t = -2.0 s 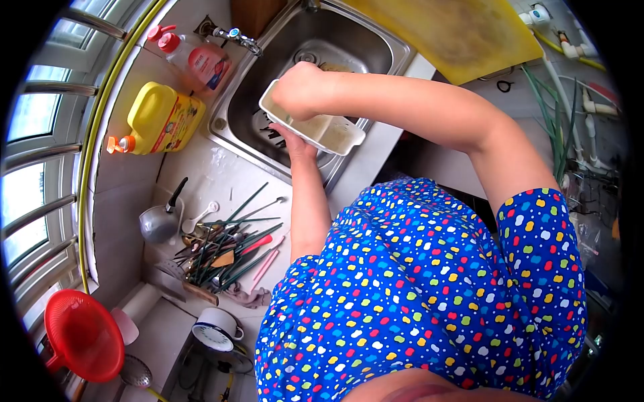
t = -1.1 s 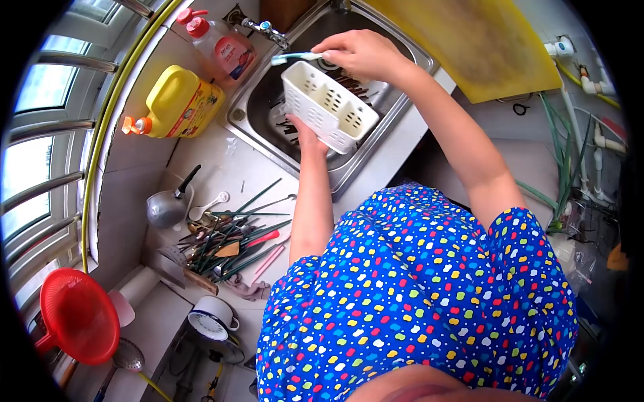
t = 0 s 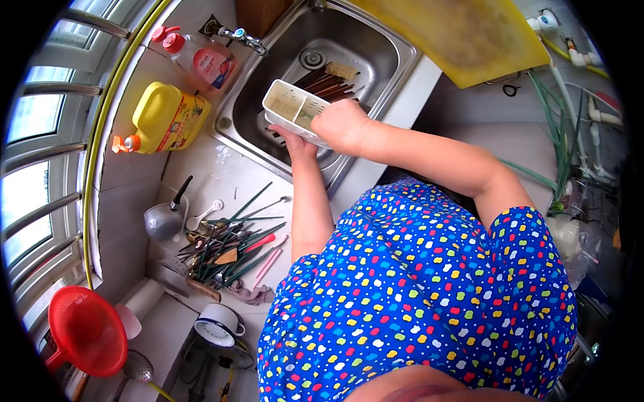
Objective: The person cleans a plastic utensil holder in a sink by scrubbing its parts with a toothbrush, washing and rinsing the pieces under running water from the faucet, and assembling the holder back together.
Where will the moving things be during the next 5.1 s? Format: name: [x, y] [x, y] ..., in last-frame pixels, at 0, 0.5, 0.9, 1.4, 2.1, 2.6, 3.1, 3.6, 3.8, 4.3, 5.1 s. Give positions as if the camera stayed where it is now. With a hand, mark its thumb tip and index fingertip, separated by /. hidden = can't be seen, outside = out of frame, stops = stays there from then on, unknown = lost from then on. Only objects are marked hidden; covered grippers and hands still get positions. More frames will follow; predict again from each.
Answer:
white plastic utensil holder: [305, 115] [305, 119] [309, 120] [308, 115] [302, 114] [306, 117] [302, 114] [288, 118] [293, 115] stops
light blue and white toothbrush: [307, 117] [308, 135] hidden hidden hidden hidden [321, 122] [324, 126] [325, 127] [328, 124] hidden
right hand: [331, 133]/[330, 129] [336, 145]/[335, 141] [343, 134]/[344, 129] [341, 122]/[340, 119] [355, 134]/[355, 133] [355, 132]/[354, 130] [348, 117]/[346, 115] [341, 140]/[340, 138] [346, 126]/[346, 122] [348, 124]/[348, 120] [344, 118]/[342, 115]

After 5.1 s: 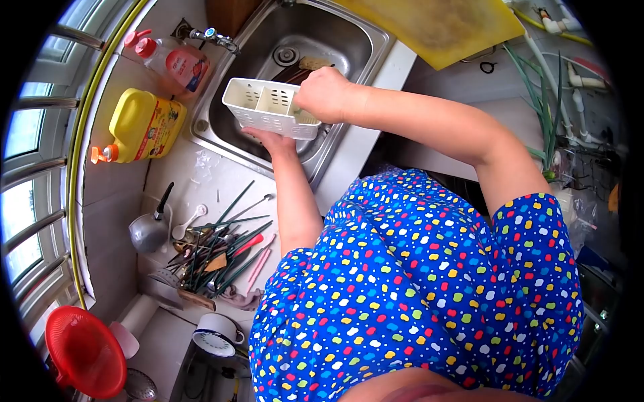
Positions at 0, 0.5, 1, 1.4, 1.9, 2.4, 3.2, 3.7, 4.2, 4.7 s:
white plastic utensil holder: [272, 109] [273, 108] [266, 111] [261, 121] [267, 128] [275, 128] [279, 128] [276, 110] [290, 104] [281, 111]
light blue and white toothbrush: hidden hidden [301, 115] [304, 122] [307, 131] [311, 137] [321, 138] [315, 127] [327, 117] [323, 118]
left hand: [239, 134]/[255, 100] [239, 132]/[255, 100] [236, 136]/[254, 99] [248, 120]/[258, 105] [245, 125]/[247, 108] [244, 124]/[248, 106] [242, 124]/[248, 106] [233, 134]/[250, 100] [247, 117]/[266, 96] [237, 128]/[254, 97]
right hand: [320, 106]/[318, 104] [328, 108]/[326, 107] [324, 112]/[320, 109] [326, 124]/[327, 121] [336, 139]/[336, 137] [322, 138]/[324, 139] [339, 146]/[339, 142] [326, 127]/[328, 137] [337, 118]/[333, 120] [343, 122]/[343, 121]

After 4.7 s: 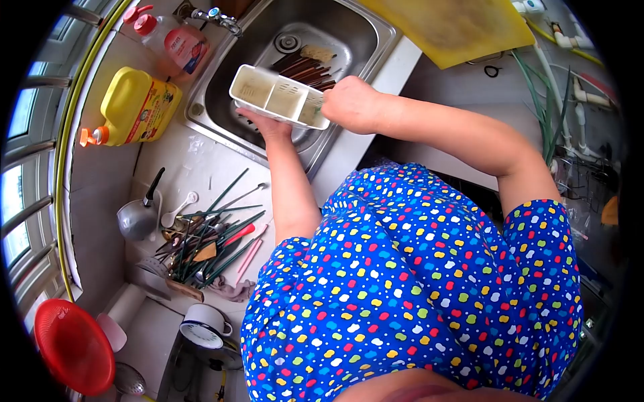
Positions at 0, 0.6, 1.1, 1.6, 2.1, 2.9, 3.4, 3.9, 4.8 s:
light blue and white toothbrush: [325, 107] [319, 107] [305, 97] [288, 86] hidden hidden hidden hidden [256, 83]
left hand: [234, 114]/[254, 82] [240, 103]/[258, 82] [240, 104]/[258, 80] [240, 108]/[263, 82] [248, 97]/[276, 74] [264, 89]/[278, 78] unknown
right hand: [346, 113]/[346, 112] [354, 107]/[351, 108] [311, 119]/[310, 115] [324, 89]/[317, 86] [279, 74]/[277, 71] [270, 65]/[265, 63] [270, 56]/[268, 56] [253, 54]/[251, 53] [270, 66]/[266, 66]

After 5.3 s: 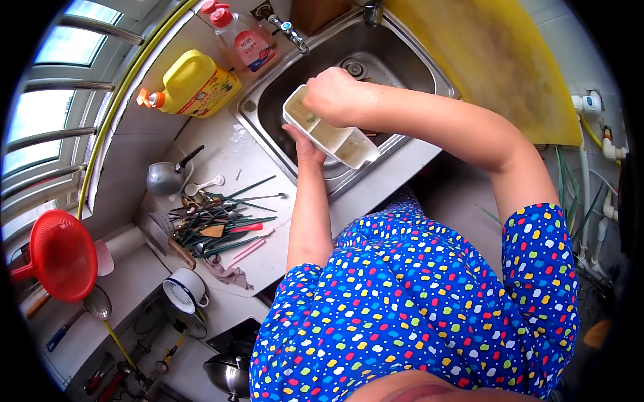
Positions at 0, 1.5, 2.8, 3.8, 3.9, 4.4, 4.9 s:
white plastic utensil holder: [330, 133] [309, 139] [328, 125] [327, 117] stops
light blue and white toothbrush: [311, 117] [296, 155] [344, 147] [344, 152] [343, 153] [338, 161] hidden
left hand: [280, 126]/[308, 103] [267, 149]/[293, 122] [306, 134]/[324, 131] [295, 131]/[314, 123] stops
right hand: [328, 109]/[327, 104] [300, 162]/[307, 153] [336, 116]/[327, 111] [360, 149]/[358, 144] [360, 147]/[355, 144] [358, 160]/[351, 158] [357, 157]/[355, 155]

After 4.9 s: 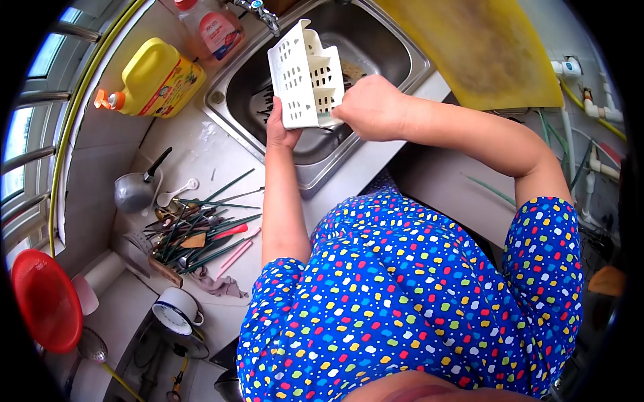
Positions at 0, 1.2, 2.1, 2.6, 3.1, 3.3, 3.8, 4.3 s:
white plastic utensil holder: [305, 76] [312, 84] [315, 94] [318, 92] [322, 90] [317, 87] [316, 87] [323, 89]
light blue and white toothbrush: hidden [346, 77] [340, 50] [342, 60] [342, 58] [344, 55] [347, 50] [354, 58]
left hand: [274, 96]/[292, 87] [278, 100]/[296, 91] [284, 102]/[307, 96] [284, 100]/[306, 95] [287, 99]/[308, 94] [284, 98]/[306, 93] [294, 97]/[325, 99] [287, 96]/[316, 92]
right hand: [356, 115]/[352, 113] [366, 77]/[362, 77] [369, 57]/[366, 53] [361, 61]/[357, 56] [366, 63]/[361, 57] [363, 58]/[359, 53] [360, 48]/[342, 24] [364, 46]/[360, 42]

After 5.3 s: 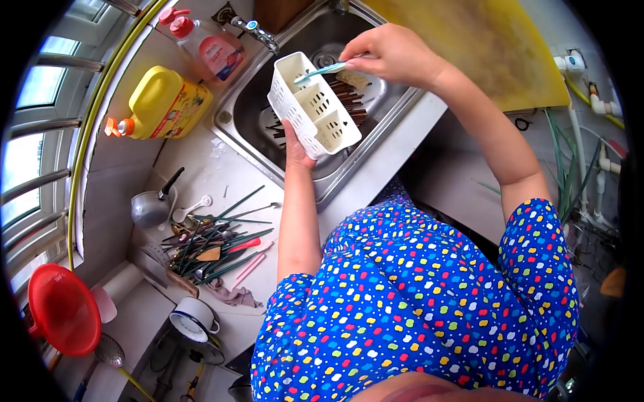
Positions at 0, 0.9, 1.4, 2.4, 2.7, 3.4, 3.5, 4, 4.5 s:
light blue and white toothbrush: [330, 68] [341, 75] [321, 119] [307, 80] [302, 80] hidden hidden hidden hidden
left hand: [281, 121]/[305, 103] [276, 121]/[305, 101] [276, 119]/[305, 101] [287, 115]/[318, 106] [301, 116]/[321, 114] [281, 117]/[311, 103] stops
right hand: [351, 62]/[352, 57] [371, 71]/[365, 67] [339, 114]/[336, 111] [323, 74]/[318, 73] [312, 63]/[308, 62] [325, 88]/[323, 85] stops

